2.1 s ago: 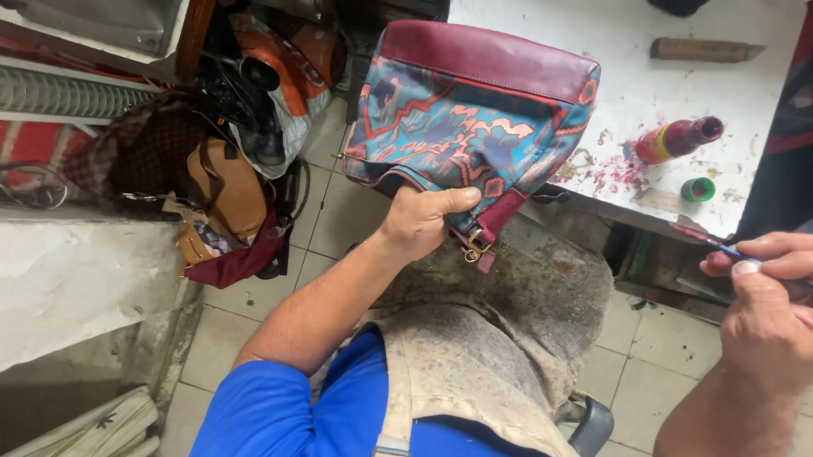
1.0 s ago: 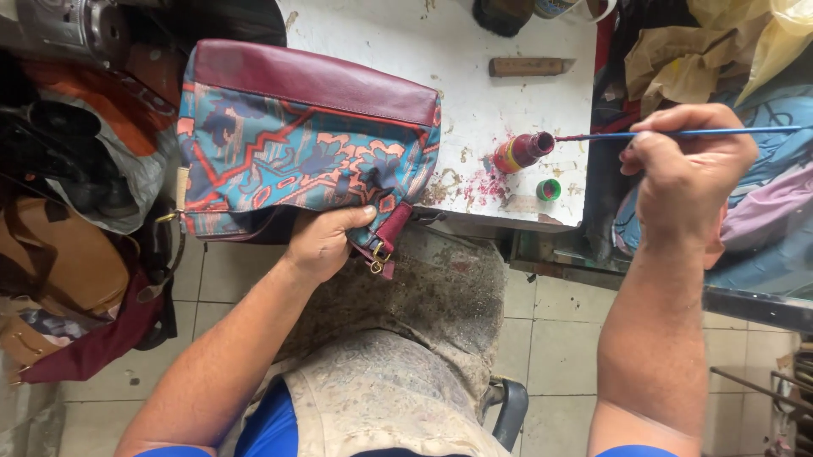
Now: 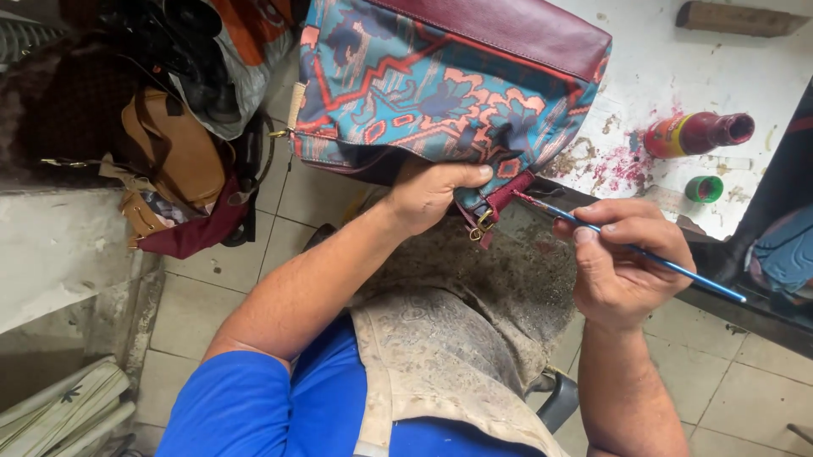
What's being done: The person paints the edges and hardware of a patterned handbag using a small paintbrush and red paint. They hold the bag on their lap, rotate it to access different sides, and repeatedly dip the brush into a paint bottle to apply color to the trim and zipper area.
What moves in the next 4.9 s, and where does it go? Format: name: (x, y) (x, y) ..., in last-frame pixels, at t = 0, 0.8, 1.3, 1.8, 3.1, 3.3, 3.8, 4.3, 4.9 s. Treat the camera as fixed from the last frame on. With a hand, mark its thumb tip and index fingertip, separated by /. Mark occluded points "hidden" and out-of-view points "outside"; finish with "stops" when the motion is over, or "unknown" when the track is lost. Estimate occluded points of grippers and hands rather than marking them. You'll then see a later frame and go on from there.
small blue paintbrush: (629, 246) (608, 263) (624, 251) (629, 251) (607, 265) (598, 268) (610, 261) (633, 256) (613, 257)
left hand: (490, 170)/(499, 146) (490, 173)/(498, 144) (489, 174)/(501, 147) (488, 175)/(502, 150) (492, 173)/(507, 156) (493, 173)/(505, 154) (492, 175)/(509, 160) (490, 172)/(502, 147) (491, 173)/(503, 155)
right hand: (584, 225)/(609, 234) (558, 232)/(576, 247) (580, 218)/(598, 234) (580, 213)/(602, 233) (552, 234)/(568, 250) (543, 235)/(558, 255) (555, 230)/(569, 248) (576, 223)/(591, 238) (558, 226)/(573, 244)

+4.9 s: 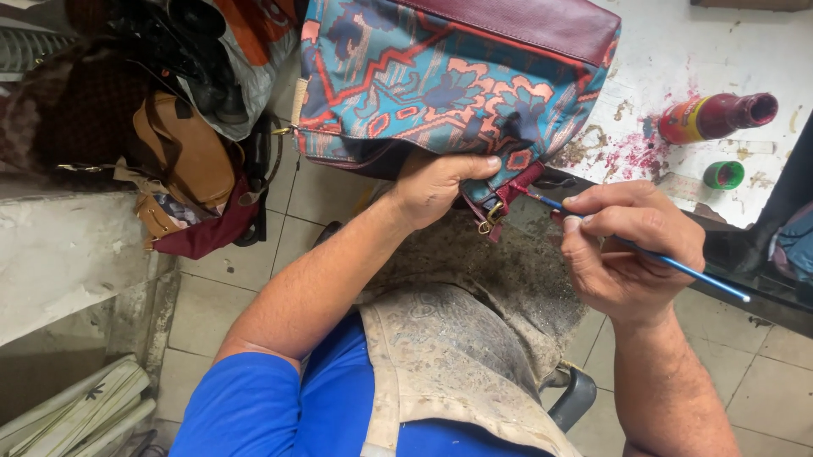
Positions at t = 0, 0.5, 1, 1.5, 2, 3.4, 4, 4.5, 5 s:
patterned teal and burgundy handbag: (452, 84) (453, 83) (452, 85) (466, 77) (461, 77) (467, 107) (440, 146) (485, 373) (569, 353)
small blue paintbrush: (629, 244) (660, 231) (658, 234) (682, 254) (618, 259) (683, 284) (699, 313) (631, 427) outside
left hand: (499, 162)/(511, 144) (497, 162)/(513, 147) (498, 163)/(509, 143) (461, 152)/(487, 160) (473, 160)/(483, 166) (489, 191)/(494, 181) (372, 256)/(401, 139) (500, 311)/(505, 353) (539, 385)/(561, 377)
right hand: (570, 213)/(586, 232) (595, 195)/(616, 215) (582, 221)/(600, 228) (616, 273)/(619, 290) (584, 296)/(595, 306) (601, 270)/(612, 264) (697, 331)/(753, 339) (628, 436)/(651, 432) (595, 431)/(613, 442)

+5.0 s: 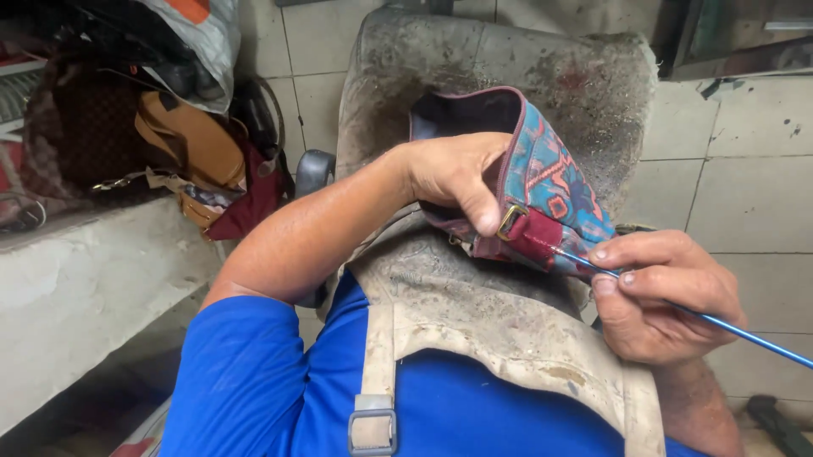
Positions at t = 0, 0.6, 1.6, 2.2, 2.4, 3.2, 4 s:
patterned teal and burgundy handbag: (533, 184) (551, 144) (566, 158) (536, 131) (546, 157) (553, 175) (576, 174)
small blue paintbrush: (673, 305) (701, 270) (731, 265) outside (804, 239) (760, 267) (795, 251)
left hand: (486, 231)/(544, 223) (531, 178)/(575, 140) (576, 146)/(609, 87) (524, 217)/(582, 140) (515, 155)/(592, 97) (567, 165)/(646, 123) (556, 149)/(626, 139)
right hand: (602, 276)/(629, 282) (610, 231)/(638, 244) (643, 218)/(671, 235) (802, 218)/outside (760, 229)/(804, 244) (670, 226)/(692, 246) (704, 218)/(730, 230)

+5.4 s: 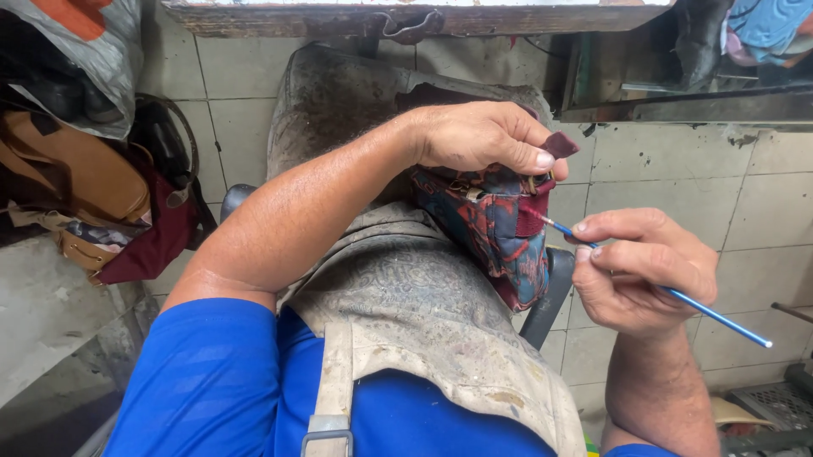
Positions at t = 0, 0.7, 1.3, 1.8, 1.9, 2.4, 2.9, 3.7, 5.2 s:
patterned teal and burgundy handbag: (489, 209) (488, 210) (493, 210) (494, 212) (494, 216) (480, 213) (468, 212) (472, 197) (474, 192)
small blue paintbrush: (648, 278) (635, 291) (658, 301) (638, 293) (659, 279) (620, 301) (636, 287) (623, 285) (679, 333)
left hand: (550, 166)/(563, 180) (547, 162)/(559, 181) (537, 163)/(555, 178) (515, 182)/(547, 182) (511, 184)/(541, 181) (490, 199)/(525, 177) (438, 207)/(473, 205) (513, 274)/(537, 222) (519, 241)/(538, 229)
right hand: (581, 244)/(596, 258) (571, 260)/(587, 276) (592, 261)/(607, 279) (577, 252)/(600, 271) (596, 238)/(615, 255) (555, 269)/(571, 280) (625, 290)/(657, 296) (568, 255)/(564, 255) (600, 294)/(617, 309)

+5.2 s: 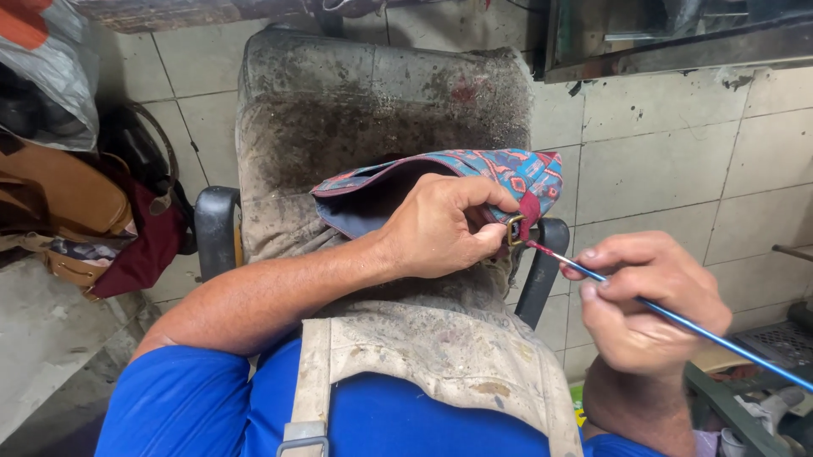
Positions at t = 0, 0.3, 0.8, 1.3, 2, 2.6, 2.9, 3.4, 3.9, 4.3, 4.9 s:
patterned teal and burgundy handbag: (445, 180) (443, 180) (445, 178) (447, 177) (451, 170) (455, 172) (458, 175) (455, 165) (456, 161) (466, 163) (464, 159)
small blue paintbrush: (667, 314) (657, 304) (644, 309) (664, 292) (599, 273) (620, 222) (618, 209) (602, 180) (731, 242) (681, 274) (667, 278)
left hand: (496, 228)/(515, 213) (499, 229)/(518, 215) (501, 228)/(520, 215) (500, 228)/(516, 214) (524, 225)/(526, 203) (528, 229)/(534, 174) (519, 236)/(523, 190) (521, 207)/(557, 201) (539, 202)/(575, 184) (560, 215)/(591, 196) (558, 216)/(589, 200)
right hand: (583, 278)/(602, 293) (571, 250)/(587, 272) (574, 260)/(573, 280) (586, 248)/(592, 268) (538, 233)/(548, 243) (545, 222)/(565, 216) (541, 223)/(565, 210) (541, 196)/(568, 185) (729, 226)/(656, 217) (613, 235)/(623, 248) (614, 237)/(613, 259)

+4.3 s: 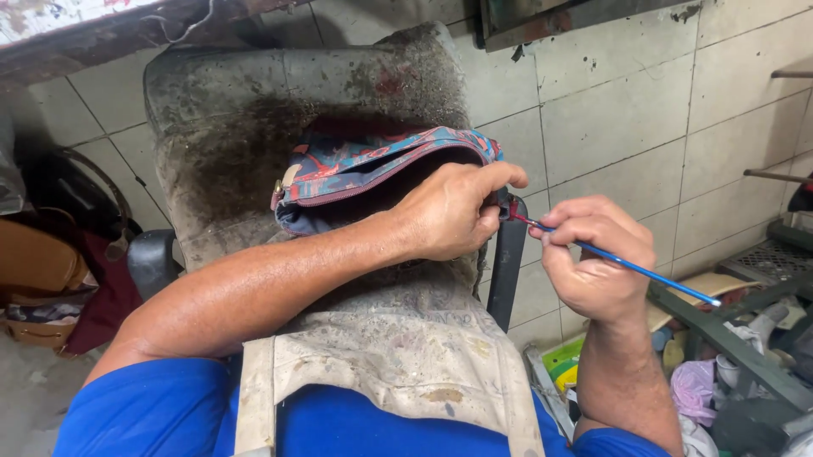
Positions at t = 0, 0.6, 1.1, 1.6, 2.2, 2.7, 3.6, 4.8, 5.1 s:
small blue paintbrush: (612, 259) (598, 266) (608, 270) (612, 271) (605, 281) (582, 276) (579, 286) (569, 282) (545, 284)
left hand: (493, 209)/(521, 184) (492, 211)/(520, 189) (491, 210)/(518, 191) (485, 212)/(516, 195) (489, 211)/(515, 194) (491, 214)/(516, 197) (489, 217)/(512, 199) (265, 195)/(240, 122) (292, 195)/(272, 136)
right hand: (543, 226)/(553, 240) (544, 228)/(543, 254) (552, 235)/(550, 261) (553, 228)/(551, 251) (549, 235)/(551, 265) (537, 224)/(530, 248) (531, 241)/(527, 267) (534, 297)/(519, 265) (465, 295)/(471, 278)

